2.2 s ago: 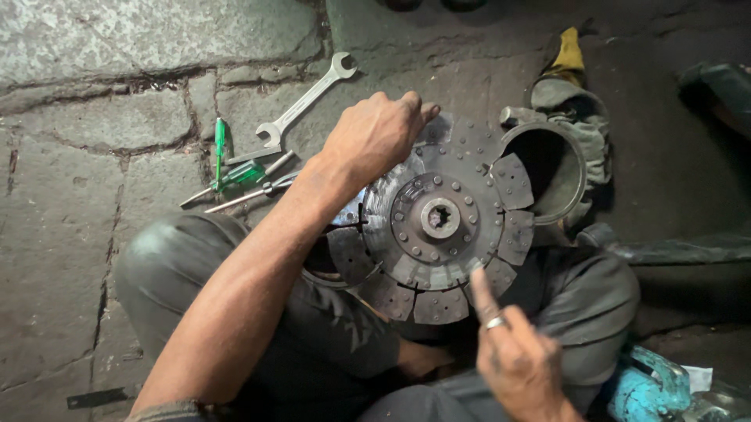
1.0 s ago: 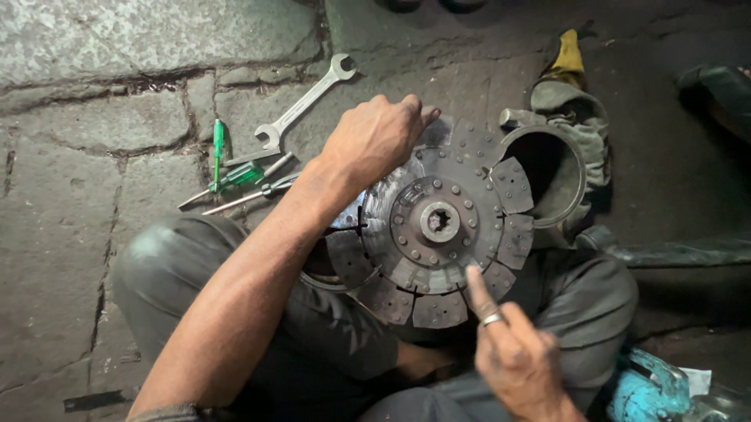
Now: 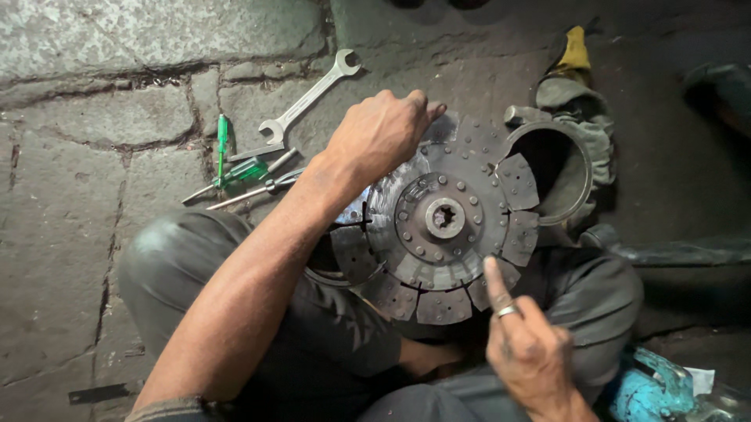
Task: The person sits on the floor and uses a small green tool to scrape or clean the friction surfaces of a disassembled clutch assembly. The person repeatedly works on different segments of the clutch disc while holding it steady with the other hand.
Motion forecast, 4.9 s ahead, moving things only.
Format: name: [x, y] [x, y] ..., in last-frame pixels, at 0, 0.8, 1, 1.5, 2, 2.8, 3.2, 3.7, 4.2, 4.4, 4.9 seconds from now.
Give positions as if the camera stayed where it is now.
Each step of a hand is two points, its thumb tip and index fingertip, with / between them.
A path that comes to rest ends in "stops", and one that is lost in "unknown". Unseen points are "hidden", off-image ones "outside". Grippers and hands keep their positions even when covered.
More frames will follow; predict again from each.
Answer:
round metal clutch disc: [441, 218] [436, 222] [437, 222] [437, 224] [438, 221] [435, 222] [435, 220] [433, 222] [430, 243] [439, 243] [440, 232]
green utility knife: hidden hidden hidden hidden hidden [470, 302] [502, 287] [537, 311] [504, 350] [503, 356] [489, 330]
left hand: [438, 110]/[411, 120] [438, 111]/[409, 120] [438, 112]/[409, 121] [437, 113]/[408, 122] [436, 114]/[407, 123] [435, 114]/[406, 123] [435, 112]/[407, 124] [437, 117]/[411, 127] [464, 139]/[429, 142] [493, 135]/[460, 121] [481, 118]/[449, 97]
right hand: [497, 317]/[484, 268] [498, 324]/[481, 276] [494, 326]/[479, 276] [504, 322]/[485, 279] [500, 323]/[488, 275] [492, 341]/[471, 294] [513, 329]/[499, 286] [547, 296]/[560, 256] [523, 346]/[547, 309] [517, 360]/[547, 323] [490, 346]/[489, 317]

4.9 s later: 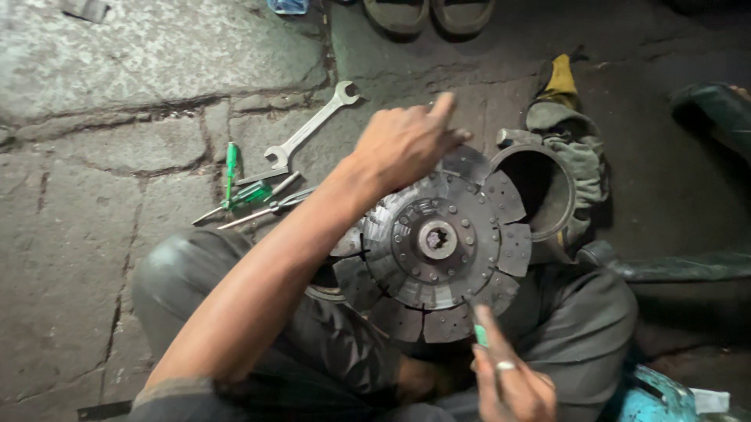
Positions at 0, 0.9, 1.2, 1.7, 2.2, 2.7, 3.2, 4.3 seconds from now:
green utility knife: [482, 336] [467, 321] [484, 313] [480, 316] [470, 319] [472, 315] [475, 311] [477, 325]
left hand: [468, 134]/[439, 115] [433, 134]/[404, 151] [433, 132]/[404, 153] [434, 134]/[405, 154] stops
right hand: [484, 352]/[481, 323] [475, 351]/[468, 308] [484, 340]/[478, 303] [479, 343]/[475, 312] [480, 353]/[468, 301] [476, 346]/[468, 300] [478, 342]/[470, 294] [476, 336]/[468, 305]

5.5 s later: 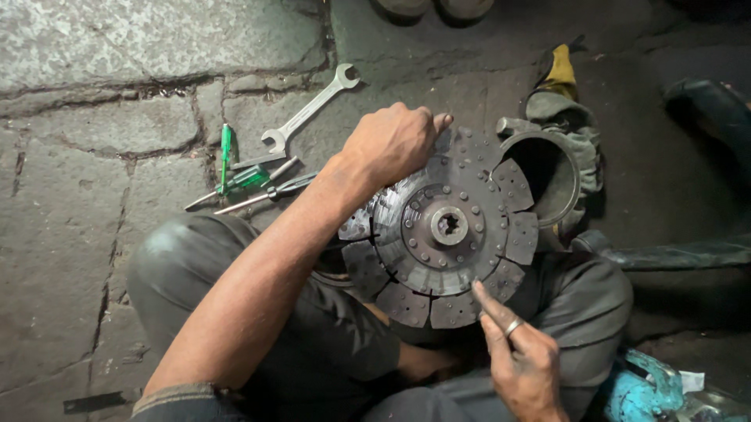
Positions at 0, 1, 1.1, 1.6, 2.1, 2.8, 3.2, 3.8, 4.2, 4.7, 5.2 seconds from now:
green utility knife: [486, 307] [480, 304] [478, 314] [479, 309] [483, 302] [482, 306] [492, 328] [488, 314] [474, 317] [488, 310] [490, 308]
right hand: [487, 319]/[479, 288] [484, 318]/[478, 289] [478, 321]/[473, 293] [480, 318]/[474, 290] [483, 313]/[477, 282] [485, 320]/[478, 289] [496, 331]/[491, 295] [486, 331]/[484, 297] [477, 333]/[474, 297] [476, 335]/[484, 300] [485, 325]/[489, 294]

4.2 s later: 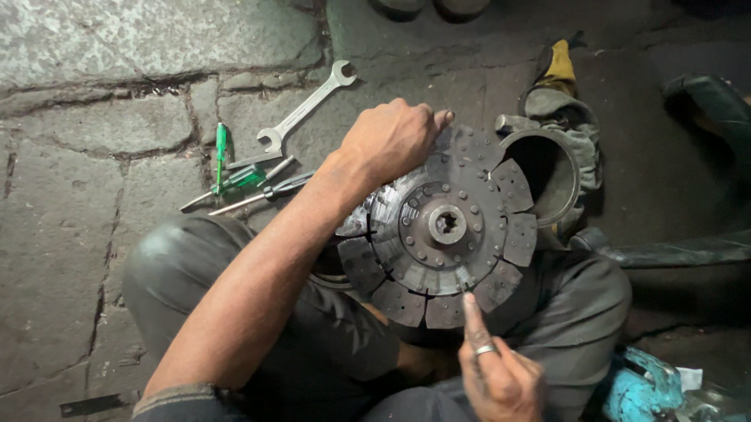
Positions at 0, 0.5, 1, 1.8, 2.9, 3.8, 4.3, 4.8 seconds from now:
green utility knife: [473, 316] [486, 309] [489, 307] [485, 314] [472, 339] [478, 339] [465, 342] [465, 347]
right hand: [476, 332]/[473, 296] [475, 334]/[483, 299] [483, 324]/[487, 293] [485, 333]/[482, 298] [465, 346]/[465, 330] [477, 339]/[473, 320] [460, 347]/[465, 326] [472, 352]/[467, 323]

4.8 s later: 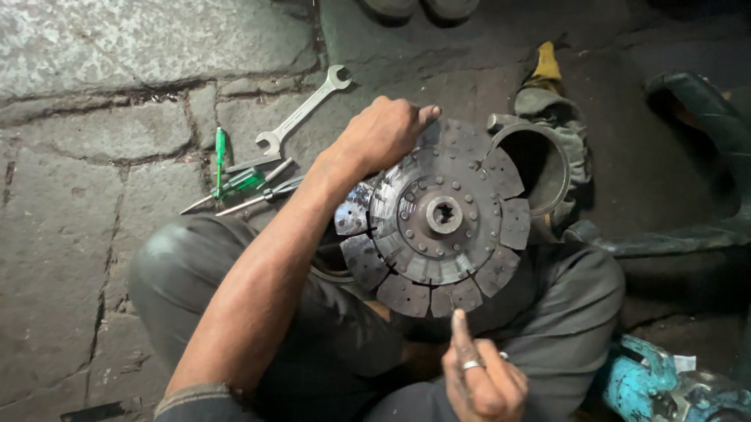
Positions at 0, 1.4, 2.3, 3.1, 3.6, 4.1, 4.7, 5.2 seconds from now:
green utility knife: [462, 334] [483, 325] [485, 317] [489, 326] [483, 330] [542, 339] [538, 362] [551, 350]
right hand: [469, 339]/[463, 309] [479, 337]/[477, 310] [483, 329]/[480, 300] [488, 334]/[485, 307] [487, 337]/[482, 308] [546, 348]/[551, 317] [521, 341]/[522, 321] [504, 341]/[506, 320]

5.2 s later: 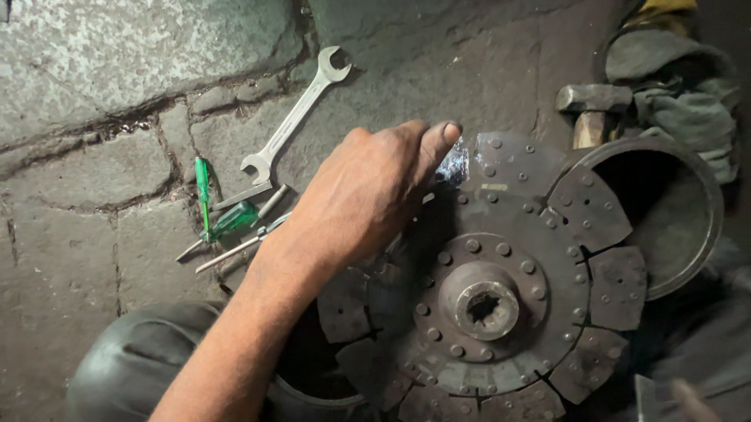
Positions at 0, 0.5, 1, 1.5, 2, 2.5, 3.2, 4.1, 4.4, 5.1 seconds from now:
round metal clutch disc: [482, 302] [483, 300] [484, 295] [476, 295] [476, 296] [476, 293] [473, 290] [472, 291] [472, 293] [467, 286]
green utility knife: [645, 401] [536, 406] [521, 407] [524, 414] [608, 391] [589, 399] [599, 399] [593, 391] [586, 393] [586, 376]
left hand: [451, 150]/[431, 144] [453, 126]/[419, 163] [454, 126]/[426, 161] [449, 126]/[428, 160] [454, 132]/[421, 161] [449, 127]/[416, 156] stops
right hand: [576, 378]/[581, 349] [539, 403]/[540, 365] outside/[516, 378] outside/[523, 388] [615, 409]/[595, 369] outside/[576, 367] outside/[568, 370] outside/[556, 377] [613, 421]/[559, 367] [606, 418]/[558, 370]

